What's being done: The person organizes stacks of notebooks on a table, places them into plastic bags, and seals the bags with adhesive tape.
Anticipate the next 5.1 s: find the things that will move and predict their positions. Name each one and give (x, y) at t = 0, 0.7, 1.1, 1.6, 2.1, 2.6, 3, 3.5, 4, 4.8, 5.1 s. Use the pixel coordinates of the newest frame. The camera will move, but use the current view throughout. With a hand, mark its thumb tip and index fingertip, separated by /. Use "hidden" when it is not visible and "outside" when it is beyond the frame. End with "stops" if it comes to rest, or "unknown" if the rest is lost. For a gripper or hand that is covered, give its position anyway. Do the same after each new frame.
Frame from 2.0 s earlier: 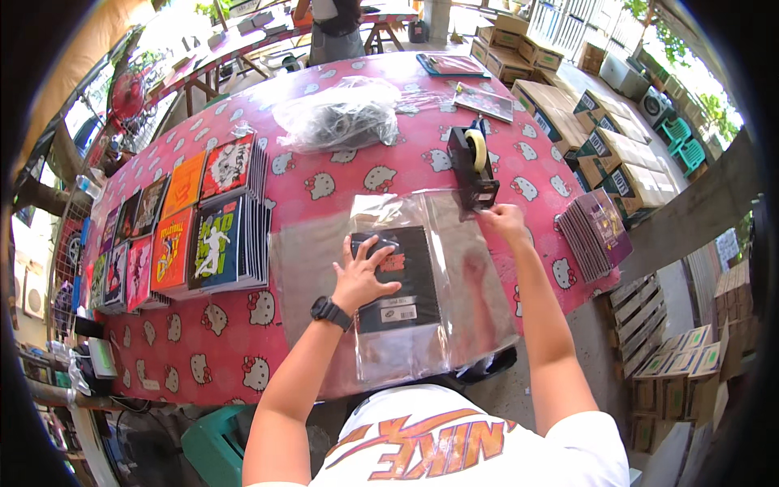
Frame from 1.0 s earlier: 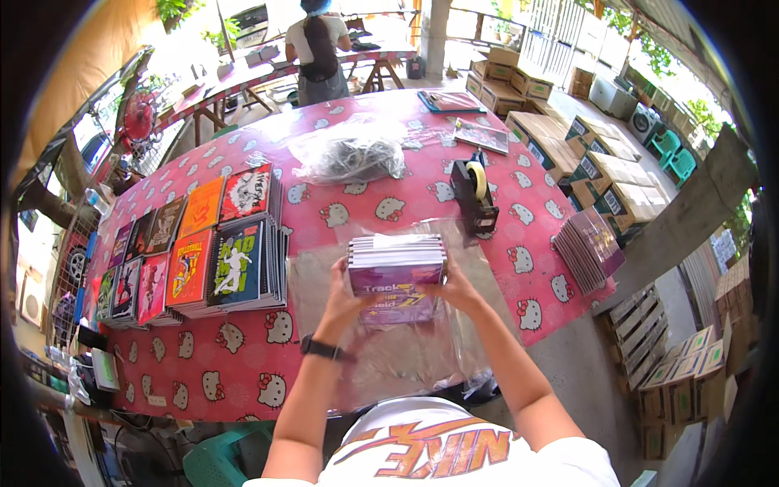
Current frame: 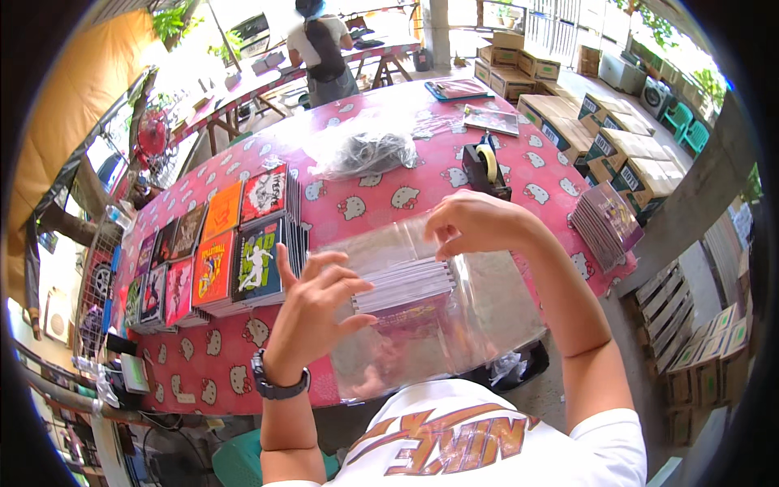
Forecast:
strip of clear tape: hidden hidden hidden hidden hidden (493, 177) (476, 217) (434, 269) hidden hidden hidden
left hand: (366, 315)/(359, 306) (382, 333)/(370, 297) (395, 323)/(402, 296) (387, 351)/(388, 297) (397, 359)/(406, 310) unknown
right hand: (432, 240)/(427, 222) (429, 335)/(406, 306) (444, 340)/(404, 308) (449, 342)/(410, 316) (453, 213)/(451, 210) (499, 188)/(501, 191) (477, 216)/(482, 221) (433, 282)/(459, 255) (428, 230)/(429, 227) (423, 304)/(407, 276) (431, 299)/(409, 280)

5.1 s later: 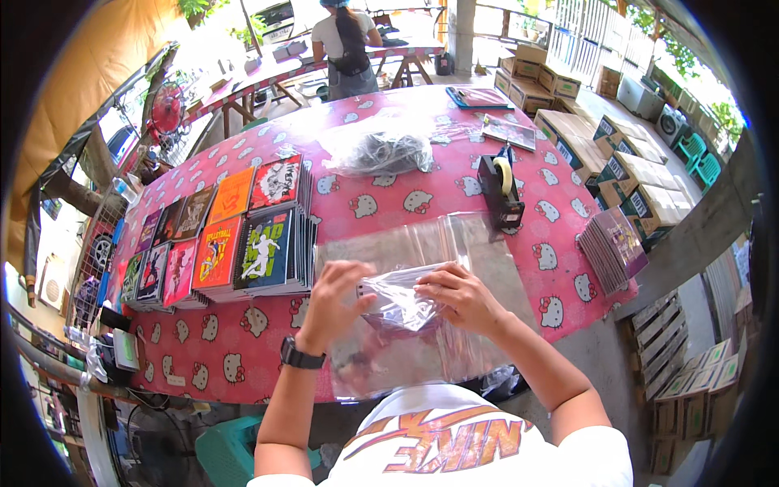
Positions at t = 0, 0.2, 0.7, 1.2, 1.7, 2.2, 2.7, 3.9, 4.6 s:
left hand: (374, 291)/(373, 276) (374, 283)/(379, 269) (390, 306)/(387, 283) (388, 314)/(389, 302) (383, 289)/(378, 276) (428, 311)/(387, 269) (386, 318)/(390, 307) (439, 331)/(426, 291) (442, 336)/(431, 283)
right hand: (438, 308)/(419, 287) (437, 309)/(419, 285) (435, 310)/(421, 283) (428, 307)/(423, 298) (399, 277)/(410, 261) (416, 259)/(407, 261) (428, 312)/(419, 288) (404, 257)/(411, 264) (512, 220)/(511, 227)

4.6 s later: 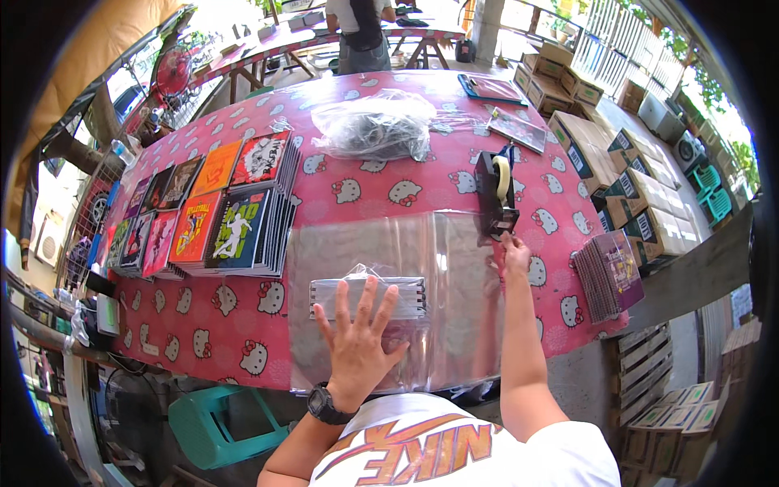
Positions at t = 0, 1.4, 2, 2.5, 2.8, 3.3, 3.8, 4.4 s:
stack of notebooks in clear plastic bag: (369, 302) (366, 303) (360, 300) (319, 330) (325, 327) (330, 326) (335, 323) (318, 329)
left hand: (401, 346)/(394, 291) (368, 321)/(370, 282) (288, 345)/(292, 296) (269, 271)/(277, 267) (280, 261)/(276, 255) (323, 263)/(322, 245) (303, 345)/(306, 309) (268, 344)/(277, 311)
right hand: (503, 226)/(502, 232) (473, 322)/(475, 326) (413, 301)/(395, 279) (368, 268)/(367, 240) (369, 306)/(365, 292) (396, 336)/(401, 310) (367, 344)/(361, 306) (370, 360)/(337, 331)

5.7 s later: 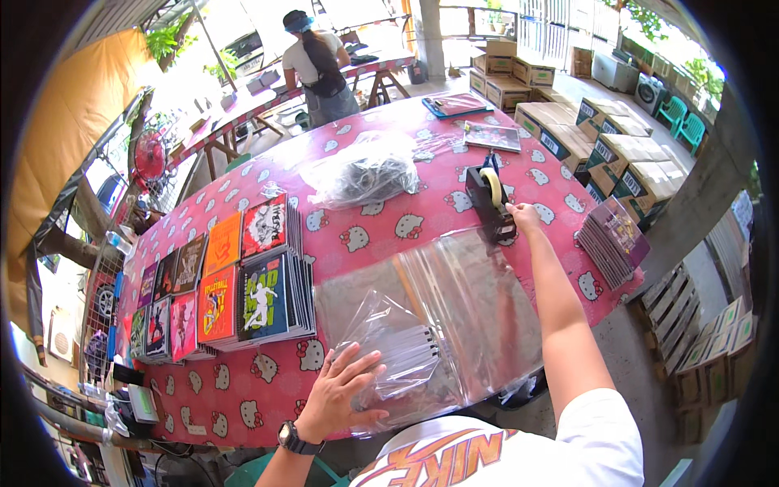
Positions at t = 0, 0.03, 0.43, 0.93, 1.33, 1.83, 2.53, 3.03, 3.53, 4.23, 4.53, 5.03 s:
stack of notebooks in clear plastic bag: (392, 363) (393, 361) (394, 363) (393, 376) (391, 374) (380, 365) (389, 368) (386, 360) (382, 371) (390, 378) (394, 381) (381, 347)
strip of clear tape: (503, 203) (503, 203) (510, 237) (382, 345) hidden hidden hidden hidden hidden hidden hidden hidden
left hand: (384, 414)/(382, 371) (384, 414)/(383, 371) (383, 410)/(385, 369) (383, 412)/(386, 365) (379, 386)/(378, 366) (362, 338)/(360, 329) (360, 338)/(358, 324) (355, 341)/(345, 327) (363, 352)/(353, 343) (367, 374)/(375, 361) (369, 370)/(370, 358) (362, 321)/(355, 315)
right hand: (505, 208)/(511, 209) (503, 208)/(509, 209) (508, 231)/(508, 236) (378, 352)/(402, 339) (407, 393)/(398, 363) (365, 315)/(355, 283) (386, 335)/(381, 316) (398, 343)/(397, 323) (386, 346)/(385, 331) (414, 364)/(396, 359) (411, 361)/(402, 354) (378, 314)/(382, 305)

